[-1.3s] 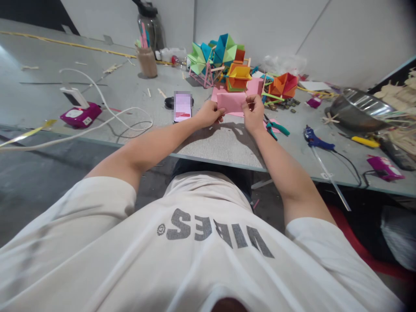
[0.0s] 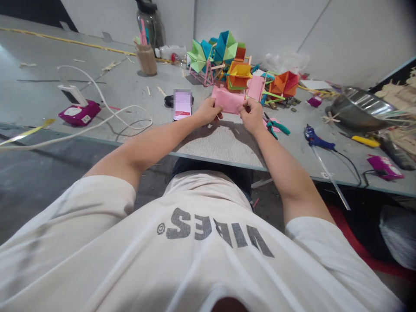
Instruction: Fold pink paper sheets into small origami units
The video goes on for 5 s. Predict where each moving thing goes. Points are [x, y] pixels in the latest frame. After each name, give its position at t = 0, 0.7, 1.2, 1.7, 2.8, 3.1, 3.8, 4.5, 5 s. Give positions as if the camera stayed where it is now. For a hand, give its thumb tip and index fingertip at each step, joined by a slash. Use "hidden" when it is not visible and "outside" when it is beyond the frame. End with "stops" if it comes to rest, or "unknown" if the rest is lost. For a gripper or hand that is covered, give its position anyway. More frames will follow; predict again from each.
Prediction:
folded pink paper: [230, 102] [229, 102] [230, 103] [230, 103] [229, 100] [224, 105] [226, 110] [224, 117] [224, 120]
left hand: [220, 109]/[223, 109] [221, 108]/[222, 109] [222, 108]/[224, 108] [220, 106]/[222, 109] [239, 112]/[234, 93] [234, 117]/[233, 97] [226, 124]/[227, 115] [231, 132]/[232, 117] [228, 128]/[229, 123]
right hand: [231, 101]/[244, 110] [231, 102]/[244, 111] [229, 102]/[241, 110] [230, 102]/[243, 109] [226, 103]/[239, 112] [221, 115]/[232, 118] [222, 110]/[230, 106] [219, 110]/[229, 108] [224, 108]/[231, 112]

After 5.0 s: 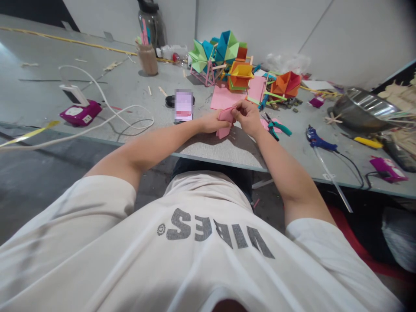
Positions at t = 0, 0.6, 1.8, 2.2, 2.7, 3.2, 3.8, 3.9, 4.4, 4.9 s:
left hand: [229, 129]/[230, 124] [230, 127]/[225, 123] [230, 128]/[227, 123] [230, 129]/[228, 123] [229, 128]/[227, 123] [230, 129]/[228, 123] [232, 129]/[229, 122] [231, 129]/[229, 122] [229, 126]/[226, 123] [234, 119]/[230, 116]

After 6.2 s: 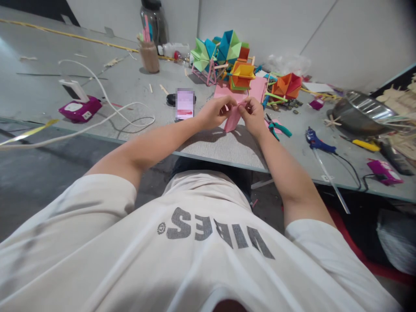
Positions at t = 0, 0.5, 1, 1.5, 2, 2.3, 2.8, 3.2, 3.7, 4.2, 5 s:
left hand: [234, 114]/[234, 110] [236, 113]/[236, 109] [239, 110]/[236, 109] [235, 115]/[236, 109] [236, 115]/[236, 107] [233, 119]/[237, 107] [232, 121]/[239, 106] stops

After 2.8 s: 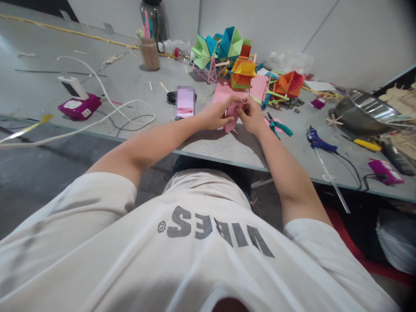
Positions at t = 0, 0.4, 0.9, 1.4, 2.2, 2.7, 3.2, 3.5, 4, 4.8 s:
left hand: [233, 120]/[240, 104] [230, 122]/[239, 103] [231, 122]/[240, 103] [230, 122]/[239, 104] [232, 122]/[241, 103] [231, 123]/[240, 103] [232, 119]/[239, 100] [231, 117]/[236, 103] [234, 105]/[227, 110] [232, 102]/[221, 111]
right hand: [233, 106]/[233, 105] [233, 109]/[233, 104] [235, 108]/[233, 105] [234, 109]/[234, 105] [236, 108]/[235, 105] [235, 108]/[234, 105] [228, 108]/[229, 102] [228, 107]/[231, 102] [235, 108]/[236, 107] [231, 105]/[240, 112]

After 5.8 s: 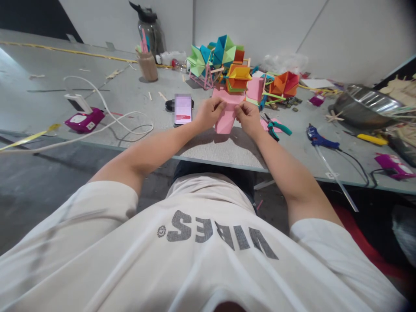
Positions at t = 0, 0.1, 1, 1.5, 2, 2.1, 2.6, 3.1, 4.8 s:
folded pink paper: [227, 118] [226, 117] [231, 108] [229, 104] [225, 99] [224, 97] [229, 102] [231, 104] [236, 108]
left hand: [227, 101]/[220, 111] [225, 100]/[220, 110] [232, 109]/[228, 112] [227, 104]/[226, 108] [226, 90]/[222, 106] [224, 90]/[220, 104] [226, 103]/[223, 106] [226, 109]/[233, 103] [235, 120]/[238, 105]

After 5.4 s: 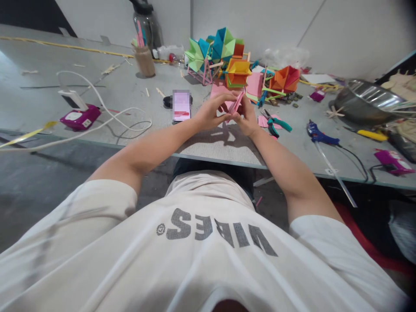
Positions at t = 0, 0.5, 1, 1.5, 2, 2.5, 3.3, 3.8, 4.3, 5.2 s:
folded pink paper: [235, 105] [234, 106] [229, 114] stops
left hand: [236, 117]/[237, 102] [237, 116]/[239, 99] [231, 122]/[234, 108] [231, 125]/[235, 108] [228, 128]/[233, 107] stops
right hand: [232, 117]/[221, 96] [233, 115]/[222, 103] [231, 109]/[226, 112] [230, 109]/[226, 113] [226, 110]/[226, 112] stops

